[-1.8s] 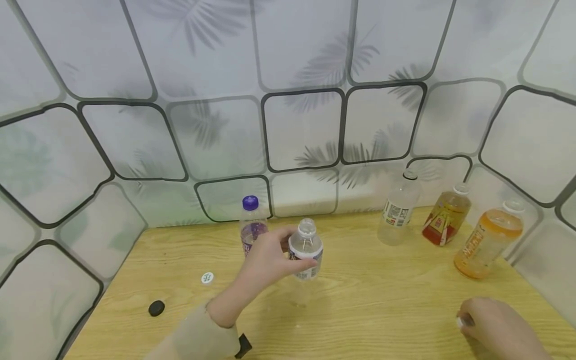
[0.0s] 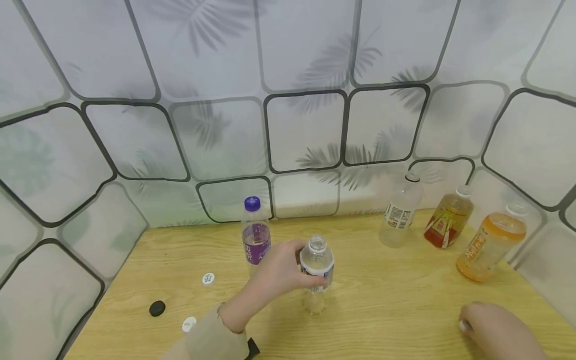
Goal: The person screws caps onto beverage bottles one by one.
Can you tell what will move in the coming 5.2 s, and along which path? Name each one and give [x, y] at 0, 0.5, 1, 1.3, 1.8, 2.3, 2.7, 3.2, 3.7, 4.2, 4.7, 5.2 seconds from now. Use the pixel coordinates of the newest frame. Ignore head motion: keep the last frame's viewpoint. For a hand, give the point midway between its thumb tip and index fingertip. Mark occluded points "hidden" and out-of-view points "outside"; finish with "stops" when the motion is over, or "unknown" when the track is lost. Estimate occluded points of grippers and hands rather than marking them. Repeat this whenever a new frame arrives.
white bottle cap with QR code: [464, 326] [445, 304] [403, 272] [381, 256] [355, 243] [333, 233] [320, 234] [315, 240] stops
right hand: [462, 330] [445, 308] [404, 280] [377, 262] [354, 248] [330, 236] [319, 236] [313, 243] [314, 245] [313, 245] [314, 237] [315, 243]

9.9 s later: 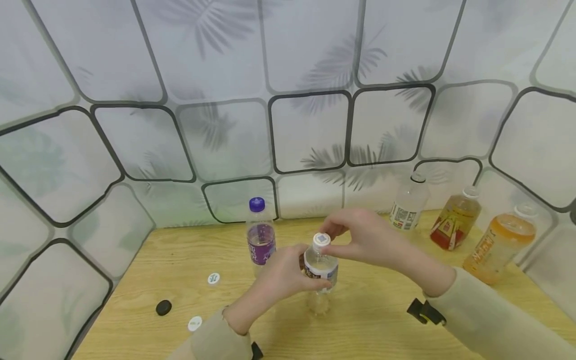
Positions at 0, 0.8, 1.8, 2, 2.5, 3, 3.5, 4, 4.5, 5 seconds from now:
clear water bottle with white and blue label: [320, 276] [320, 276] [320, 277] [321, 277] [321, 277] [321, 276] [321, 277] [320, 277] [320, 276] [315, 262]
white bottle cap with QR code: [321, 240] [321, 241] [322, 241] [322, 241] [322, 241] [322, 241] [321, 240] [320, 241] [321, 240] [316, 228]
left hand: [325, 272] [325, 272] [325, 274] [325, 273] [326, 273] [326, 272] [325, 272] [327, 271] [319, 267] [309, 255]
right hand: [319, 244] [314, 245] [317, 241] [322, 248] [327, 266] [325, 272] [323, 270] [324, 273] [325, 271] [319, 257]

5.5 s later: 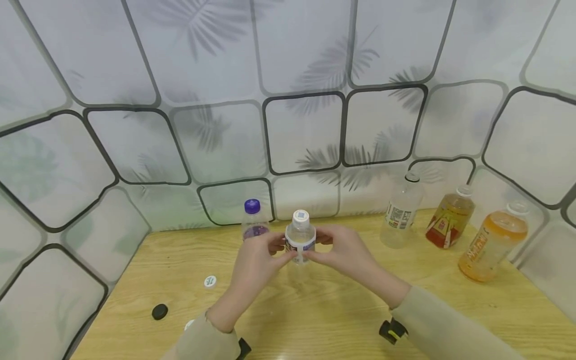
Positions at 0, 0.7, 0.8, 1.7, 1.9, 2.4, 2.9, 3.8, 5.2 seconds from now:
clear water bottle with white and blue label: [300, 249] [292, 246] [292, 246] [288, 242] stops
white bottle cap with QR code: [301, 217] [291, 213] [291, 213] [285, 210] stops
left hand: [294, 245] [284, 243] [283, 244] [280, 247] [281, 248] [280, 250] [280, 254] [255, 267] [200, 283]
right hand: [305, 245] [296, 240] [295, 241] [291, 235] [291, 235] [291, 236] [295, 239] [324, 247] [385, 245]

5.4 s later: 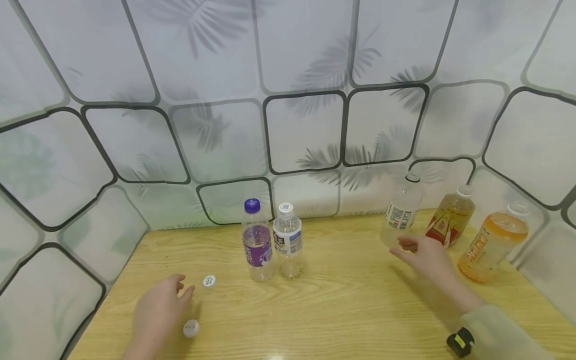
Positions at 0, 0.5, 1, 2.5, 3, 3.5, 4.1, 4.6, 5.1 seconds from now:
frosted bottle with black neck ring: [400, 212] [400, 212] [400, 212] [399, 211] [398, 210] [398, 210] [395, 211] [388, 210] [371, 212]
left hand: [189, 284] [172, 292] [165, 299] [163, 312] stops
right hand: [393, 244] [406, 241] [410, 234] [403, 209] [399, 210] [400, 211] [397, 211] [390, 208] [372, 209]

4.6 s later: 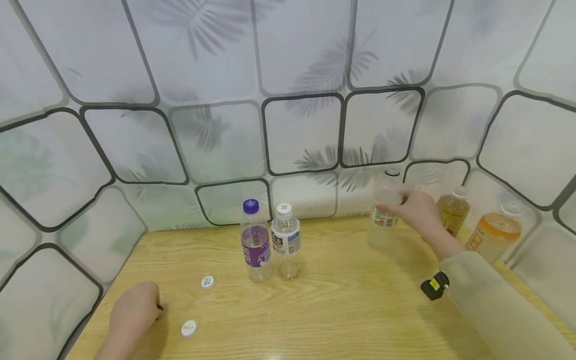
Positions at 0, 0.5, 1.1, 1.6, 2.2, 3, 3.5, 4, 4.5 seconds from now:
frosted bottle with black neck ring: [385, 210] [368, 212] [350, 226] [340, 243] [330, 263] [318, 279] stops
right hand: [387, 208] [369, 210] [351, 222] [340, 234] [325, 255] [313, 273] stops

